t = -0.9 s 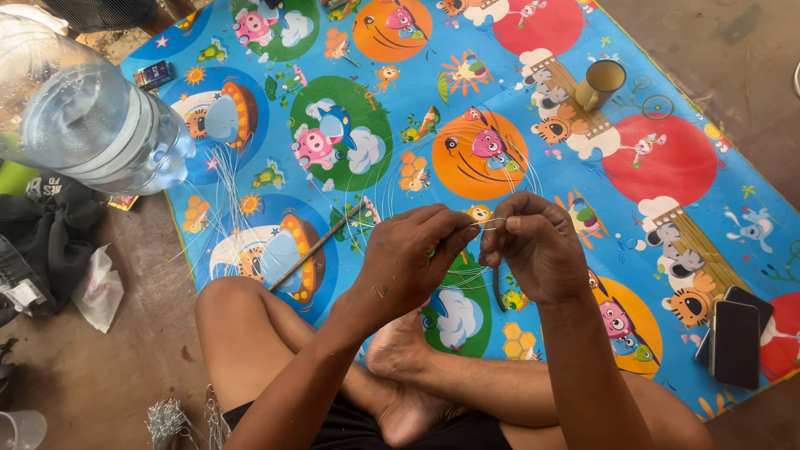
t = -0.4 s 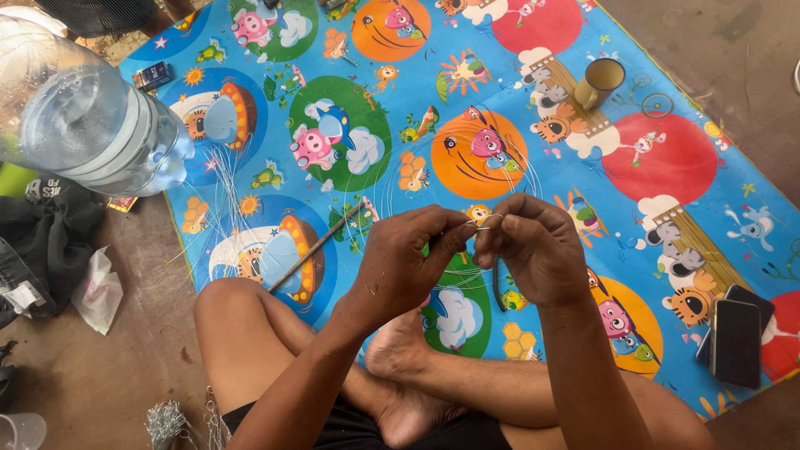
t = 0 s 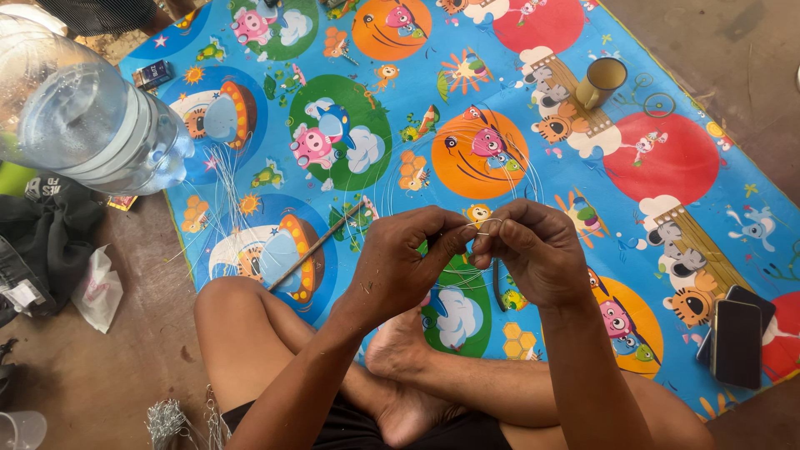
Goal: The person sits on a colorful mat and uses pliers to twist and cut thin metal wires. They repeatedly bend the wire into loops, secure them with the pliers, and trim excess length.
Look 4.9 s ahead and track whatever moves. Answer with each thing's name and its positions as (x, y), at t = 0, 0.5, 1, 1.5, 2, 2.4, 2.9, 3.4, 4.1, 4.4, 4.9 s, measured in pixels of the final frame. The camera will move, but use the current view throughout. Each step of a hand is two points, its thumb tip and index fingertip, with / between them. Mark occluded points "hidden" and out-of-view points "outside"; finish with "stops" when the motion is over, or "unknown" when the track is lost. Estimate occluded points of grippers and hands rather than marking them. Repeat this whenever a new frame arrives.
thin looped wire: (482, 226) (477, 223) (479, 231) (463, 217) (438, 241) (430, 252) (432, 254) (453, 247) (465, 244) (469, 237) (471, 224)
left hand: (470, 236)/(466, 227) (468, 235)/(461, 228) (467, 242)/(461, 237) (455, 232)/(450, 226) (434, 247)/(423, 259) (425, 255)/(425, 267) (424, 258)/(421, 274) (445, 247)/(444, 262) (456, 244)/(458, 258) (459, 244)/(468, 247) (460, 240)/(452, 240)
right hand: (512, 223)/(495, 227) (507, 218)/(493, 225) (504, 227)/(489, 233) (504, 231)/(489, 209) (460, 254)/(452, 239) (453, 264)/(439, 247) (449, 267)/(441, 252) (461, 253)/(467, 246) (471, 252)/(479, 246) (476, 246)/(485, 243) (476, 231)/(479, 232)

